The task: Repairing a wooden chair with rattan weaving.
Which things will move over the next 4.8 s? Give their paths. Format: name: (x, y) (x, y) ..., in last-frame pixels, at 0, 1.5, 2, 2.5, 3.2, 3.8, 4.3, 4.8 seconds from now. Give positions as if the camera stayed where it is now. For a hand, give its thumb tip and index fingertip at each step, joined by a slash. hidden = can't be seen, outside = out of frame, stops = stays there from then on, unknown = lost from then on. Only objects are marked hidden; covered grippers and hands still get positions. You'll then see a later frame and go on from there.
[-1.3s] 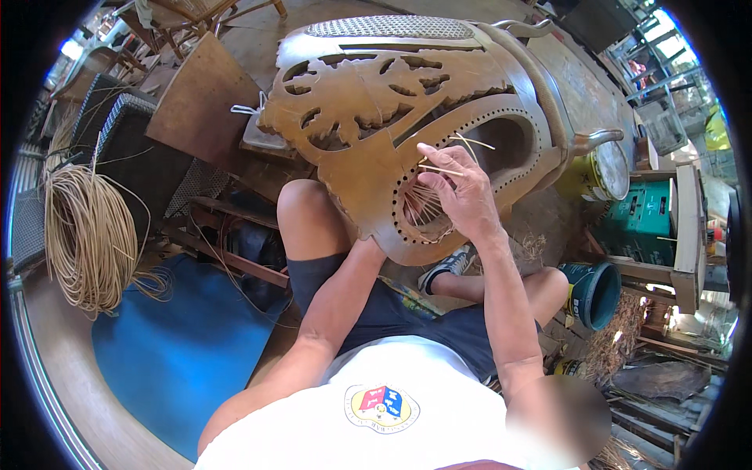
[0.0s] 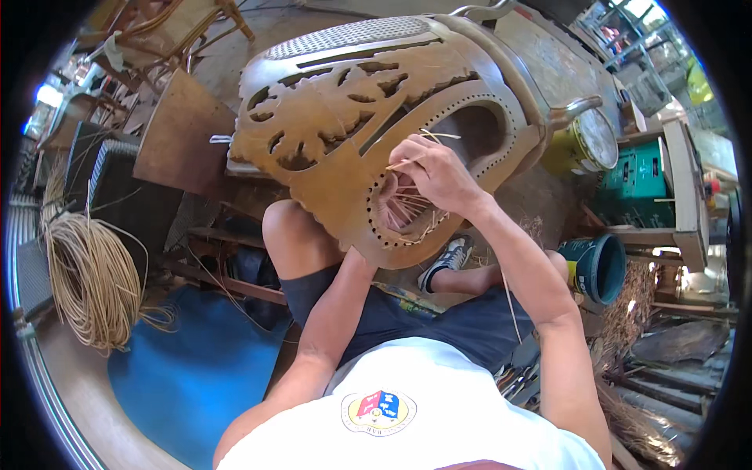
left hand: (393, 175)/(407, 161) (417, 176)/(432, 188) (427, 179)/(444, 191) (423, 176)/(438, 184) (429, 179)/(445, 188) (433, 186)/(447, 199) (421, 184)/(432, 196) (430, 193)/(441, 201)
right hand: (399, 166)/(398, 155) (461, 225)/(469, 213) (456, 208)/(460, 185) (457, 205)/(458, 200) (502, 181)/(501, 173) (465, 207)/(472, 198) stops

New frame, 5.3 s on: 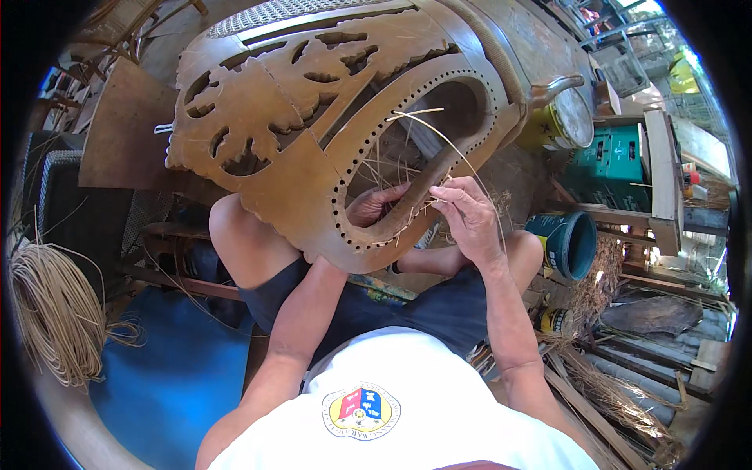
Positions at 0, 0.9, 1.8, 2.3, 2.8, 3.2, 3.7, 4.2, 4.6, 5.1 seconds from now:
bunch of old rattan scraps: (397, 194) (574, 267) (458, 204) (430, 215) (528, 227) (427, 260) (423, 242) (469, 278) (407, 270) (405, 271)
left hand: (401, 184)/(420, 190) (385, 166)/(402, 183) (391, 186)/(393, 201) (399, 191)/(403, 203) (390, 177)/(401, 193) (376, 201)/(377, 199) (376, 192)/(376, 181) (381, 200)/(381, 201) (332, 192)/(356, 196) (347, 201)/(369, 200)
right hand: (439, 201)/(435, 190) (598, 282)/(601, 279) (420, 227)/(426, 209) (419, 225)/(422, 206) (549, 228)/(550, 225) (415, 242)/(420, 213) (441, 215)/(443, 224) (480, 256)/(483, 263) (405, 240)/(393, 219) (398, 238)/(398, 236)

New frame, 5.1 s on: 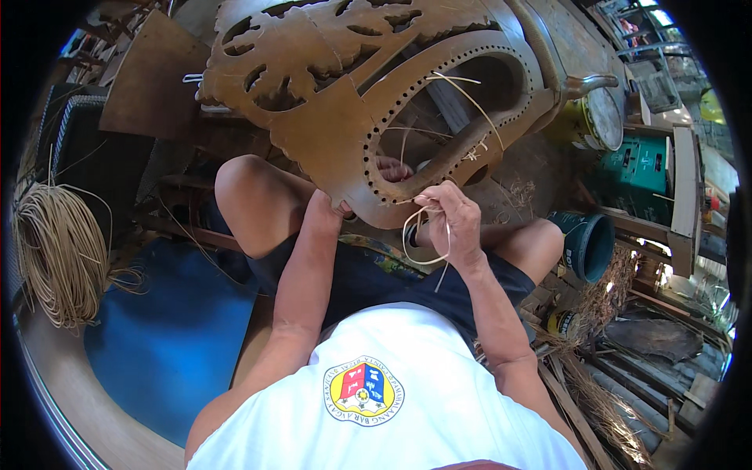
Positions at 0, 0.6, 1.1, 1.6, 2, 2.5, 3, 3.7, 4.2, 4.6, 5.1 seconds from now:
bunch of old rattan scraps: (428, 233) (539, 242) (451, 189) (458, 194) (614, 239) hidden hidden hidden hidden hidden hidden
left hand: (375, 158)/(396, 162) (401, 165)/(405, 163) (383, 163)/(404, 155) (352, 185)/(395, 156) (392, 170)/(398, 162) (396, 169)/(401, 163) (405, 172)/(407, 164) (400, 167)/(405, 165) (374, 167)/(397, 168) (368, 190)/(386, 167) (380, 200)/(386, 179)
right hand: (423, 201)/(424, 197) (555, 228)/(555, 232) (443, 186)/(440, 179) (430, 191)/(434, 188) (649, 235)/(636, 232) (553, 224)/(559, 202) (432, 198)/(431, 192) (437, 229)/(446, 186) (419, 207)/(422, 194) (412, 206)/(422, 199) (413, 207)/(425, 203)

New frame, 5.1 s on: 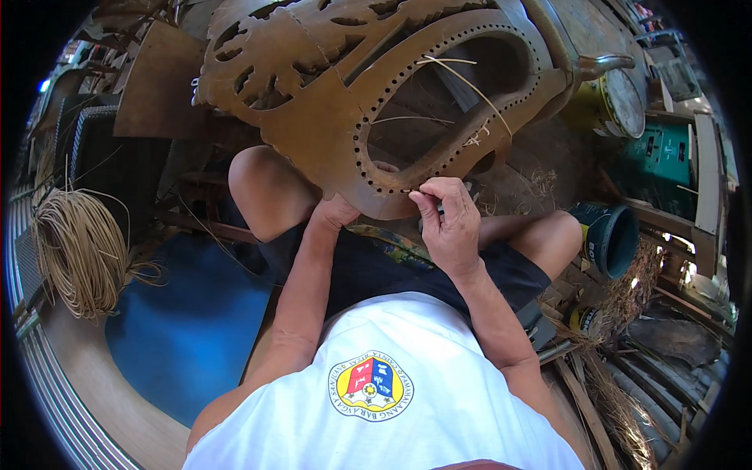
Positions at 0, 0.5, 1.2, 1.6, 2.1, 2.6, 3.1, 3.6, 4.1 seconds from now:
left hand: (385, 190)/(392, 170) (394, 192)/(396, 174) (395, 185)/(401, 169) (388, 180)/(398, 171) (407, 137)/(422, 141) (419, 134)/(434, 133) (428, 133)/(446, 135) (436, 122)/(448, 130) (433, 140)/(441, 143)
right hand: (415, 197)/(427, 192) (418, 201)/(424, 198) (413, 212)/(415, 197) (417, 199)/(414, 193) (521, 180)/(521, 177) (454, 145)/(462, 145) (462, 150)/(468, 149) (480, 155)/(487, 143) (474, 134)/(479, 135)

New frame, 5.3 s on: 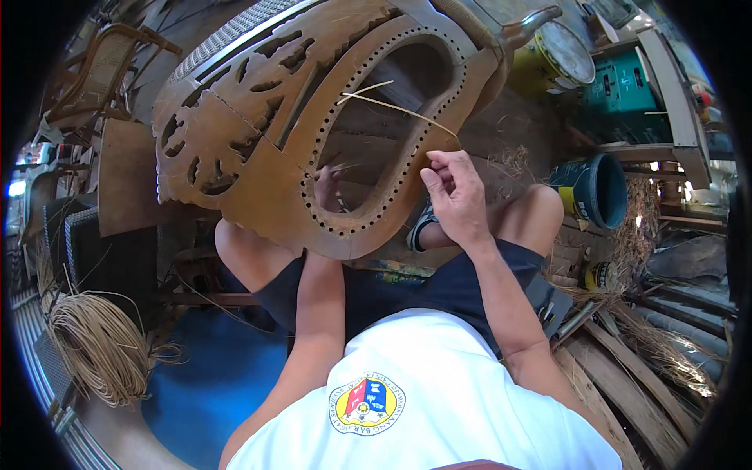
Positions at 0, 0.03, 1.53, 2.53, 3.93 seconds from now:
long rattan strand: (403, 110) (403, 110) (472, 126) (449, 219) (439, 138)
left hand: (369, 155)/(385, 157) (366, 156)/(379, 157) (392, 261)/(391, 251) (419, 291)/(418, 292) (378, 239)/(376, 219)
right hand: (430, 175)/(433, 159) (430, 172)/(433, 158) (545, 32)/(509, 24) (480, 188)/(480, 174) (440, 203)/(436, 200)

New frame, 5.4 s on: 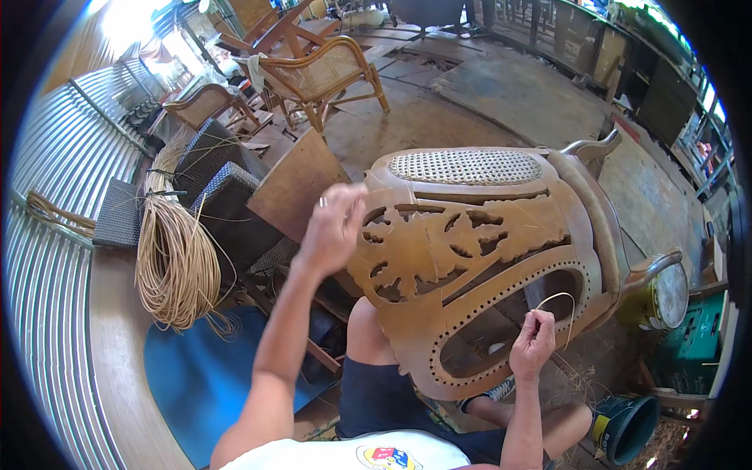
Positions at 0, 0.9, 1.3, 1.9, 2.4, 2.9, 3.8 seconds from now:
long rattan strand: (562, 295) (563, 300) (563, 289) (513, 368) (508, 364) (506, 372) (503, 365)
left hand: (364, 212)/(364, 195) (383, 164)/(389, 160) (370, 286)/(375, 272) (420, 384)/(424, 363) (420, 373)/(428, 355) (419, 372)/(428, 354) (422, 372)/(434, 361)
right hand: (531, 314)/(532, 316) (536, 314)/(539, 312) (533, 306)/(534, 305) (476, 380)/(479, 379) (470, 378)/(471, 376) (479, 378)/(477, 377) (468, 374)/(469, 373)

